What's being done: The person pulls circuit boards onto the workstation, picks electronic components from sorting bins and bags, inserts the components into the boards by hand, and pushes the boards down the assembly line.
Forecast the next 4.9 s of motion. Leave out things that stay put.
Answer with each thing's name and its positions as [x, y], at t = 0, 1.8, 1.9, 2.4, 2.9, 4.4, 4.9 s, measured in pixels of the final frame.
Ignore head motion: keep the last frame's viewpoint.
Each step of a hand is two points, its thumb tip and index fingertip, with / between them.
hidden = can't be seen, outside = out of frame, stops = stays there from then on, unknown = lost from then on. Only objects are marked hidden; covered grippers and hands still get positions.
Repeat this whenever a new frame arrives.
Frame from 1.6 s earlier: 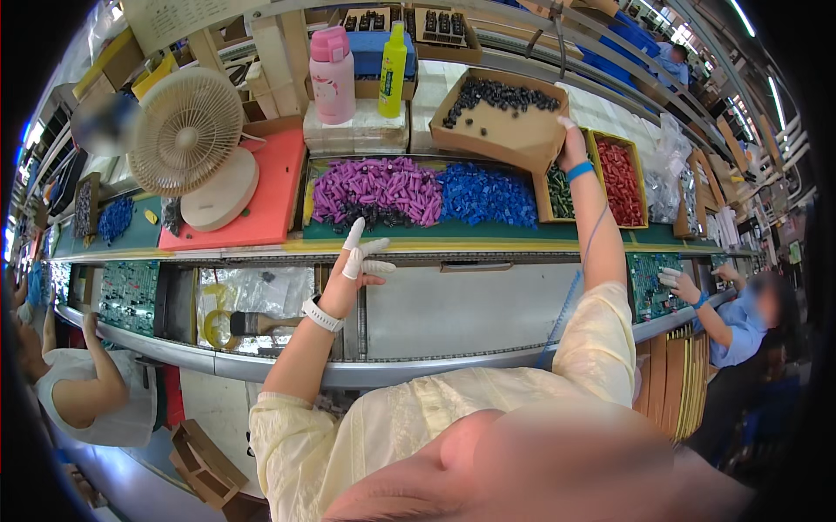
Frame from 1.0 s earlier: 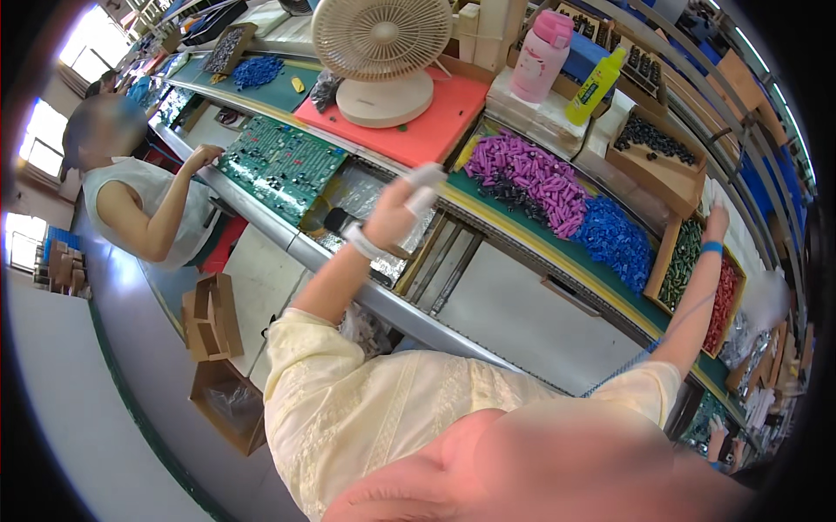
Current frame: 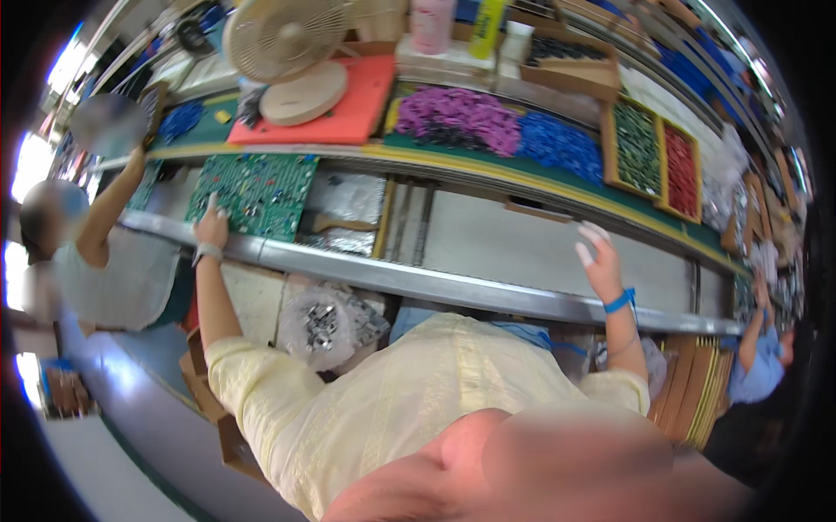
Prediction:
green circuit board panel: [255, 193] [464, 223] stops
left hand: [221, 212]/[213, 193] [514, 153]/[508, 145] [513, 152]/[507, 144] [514, 176]/[514, 170] [502, 215]/[504, 207] [502, 210]/[499, 204] [487, 165]/[485, 159]
right hand: [579, 247]/[581, 230] [547, 170]/[549, 167] [548, 173]/[550, 170] [515, 225]/[509, 218] [516, 223]/[513, 218] [521, 225]/[514, 220] [548, 172]/[554, 171]

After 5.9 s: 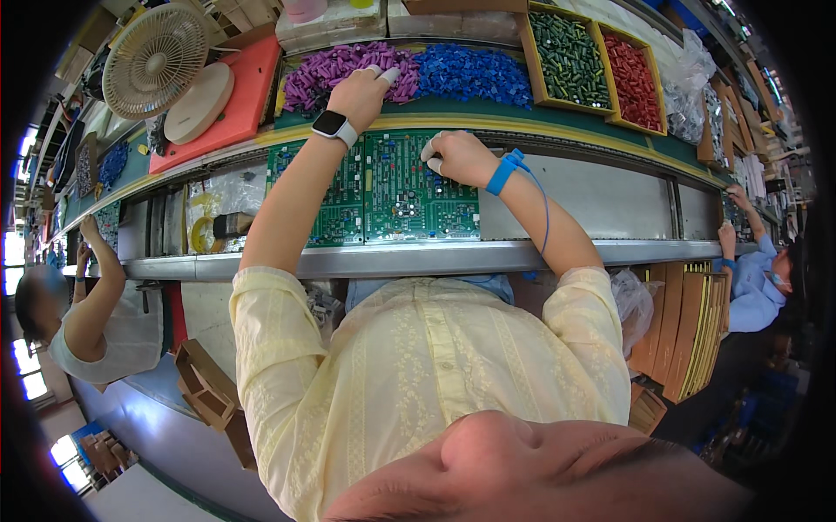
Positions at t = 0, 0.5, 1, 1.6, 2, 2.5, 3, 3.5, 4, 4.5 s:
purple capacitor: hidden [387, 178] [383, 231] stops
left hand: [381, 88]/[390, 78] [382, 181]/[383, 166] [374, 235]/[379, 226] [379, 239]/[385, 232] [382, 171]/[387, 153] [418, 143]/[420, 127] [420, 146]/[421, 128] [421, 147]/[423, 130] [430, 149]/[432, 133] [460, 148]/[456, 124]
right hand: [435, 164]/[429, 159] [435, 164]/[427, 162] [633, 97]/[636, 91] [628, 102]/[633, 97] [559, 138]/[554, 123] [484, 226]/[479, 215] [482, 224]/[481, 210] [569, 77]/[573, 64] [568, 68]/[573, 67] [495, 126]/[492, 107]

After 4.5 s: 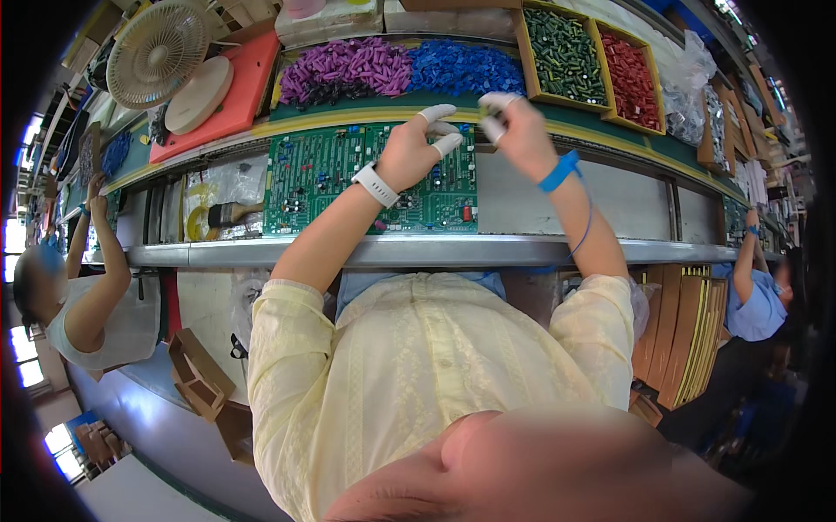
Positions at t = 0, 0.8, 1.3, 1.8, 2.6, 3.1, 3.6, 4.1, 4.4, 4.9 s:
dark green capacitor: [494, 117] [435, 165] [423, 179] [427, 180] hidden hidden hidden hidden hidden hidden
left hand: [455, 141]/[452, 117] [399, 197]/[402, 186] [400, 195]/[404, 189] [407, 195]/[416, 188] [410, 195]/[417, 187] [392, 194]/[405, 184] [248, 297]/[241, 301] [256, 299]/[254, 302] stops
right hand: [490, 120]/[488, 101] [430, 175]/[425, 163] [431, 182]/[423, 178] [436, 181]/[429, 173] [451, 186]/[443, 172] [623, 319]/[624, 319] [630, 312]/[636, 310] [637, 307]/[638, 305] [616, 347]/[608, 343] [565, 232]/[565, 213]

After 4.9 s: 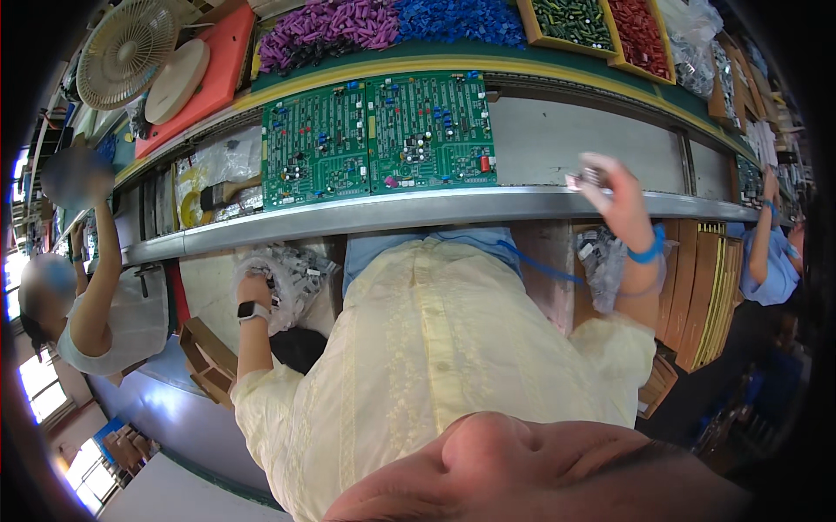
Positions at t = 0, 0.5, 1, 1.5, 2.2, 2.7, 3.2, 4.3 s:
green circuit board panel: [370, 136] [370, 136] [370, 136] [370, 136] [370, 136] [370, 136] [374, 130] [419, 126]
black and silver component: [592, 176] [471, 145] [478, 135] [469, 140] [471, 140] [472, 139] [471, 143] hidden
small white connector: hidden [316, 190] [387, 172] [386, 172] [441, 162] stops
left hand: [260, 281]/[260, 280] [307, 198]/[313, 178] [378, 173]/[389, 164] [379, 173]/[388, 166] [373, 176]/[386, 154] [257, 180]/[245, 159] [269, 174]/[256, 152] [420, 38]/[421, 33]
right hand: [587, 185]/[586, 165] [477, 157]/[459, 134] [478, 147]/[466, 125] [477, 148]/[463, 130] [473, 149]/[461, 131] [476, 150]/[463, 133] [475, 153]/[463, 136] [458, 45]/[450, 40]

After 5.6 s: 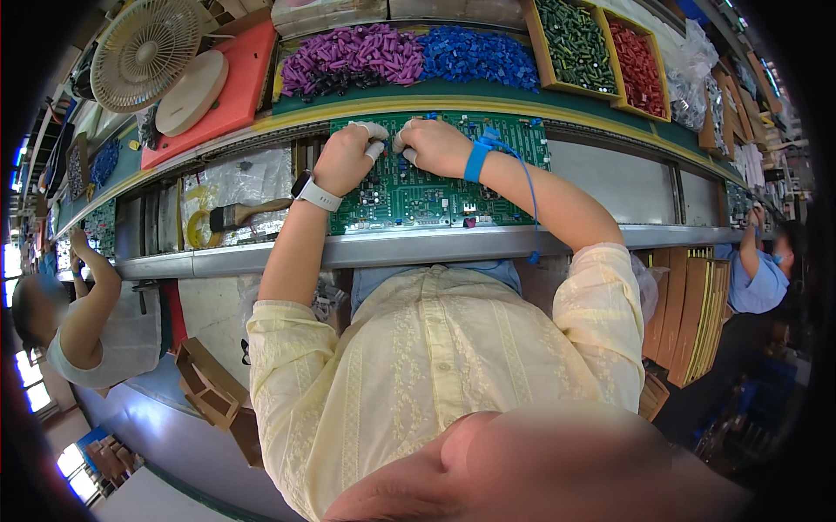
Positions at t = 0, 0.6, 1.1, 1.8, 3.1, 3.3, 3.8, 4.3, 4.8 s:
left hand: [378, 146]/[382, 135] [386, 152]/[391, 145] [388, 156]/[398, 153] [387, 146]/[391, 136] [294, 97]/[285, 87] [292, 100]/[285, 90] [281, 104]/[278, 97] [344, 218]/[347, 206] [344, 226]/[350, 219]
right hand: [408, 155]/[401, 150] [468, 65]/[468, 58] [470, 70]/[471, 67] [478, 69]/[476, 63] [409, 147]/[401, 144] [409, 148]/[401, 145] [438, 111]/[427, 103] [625, 89]/[629, 83] [642, 78]/[645, 76]

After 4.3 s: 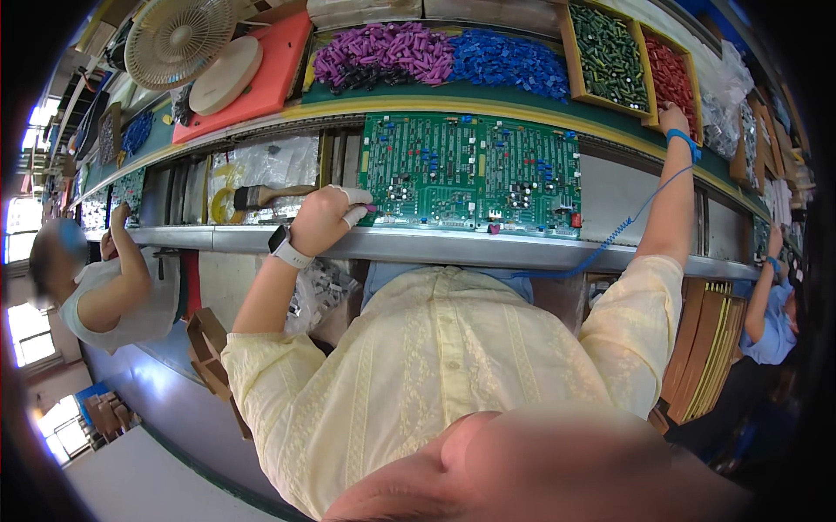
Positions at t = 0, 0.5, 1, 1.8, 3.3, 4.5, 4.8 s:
purple capacitor: [370, 207] [369, 220] hidden hidden [383, 219] [383, 219] hidden
red capacitor: hidden hidden [511, 169] [471, 210] stops
dark green capacitor: hidden hidden hidden hidden [466, 157] [423, 171] [422, 174]
left hand: [362, 210]/[367, 199] [362, 218]/[368, 211] [364, 220]/[373, 214] [375, 220]/[378, 203] [452, 166]/[457, 129] [410, 184]/[410, 173] [412, 184]/[413, 174]
right hand: [660, 109]/[664, 103] [677, 99]/[681, 97] [520, 176]/[511, 158] [482, 216]/[478, 205] [481, 160]/[466, 149] [430, 174]/[433, 167] [433, 181]/[431, 170]

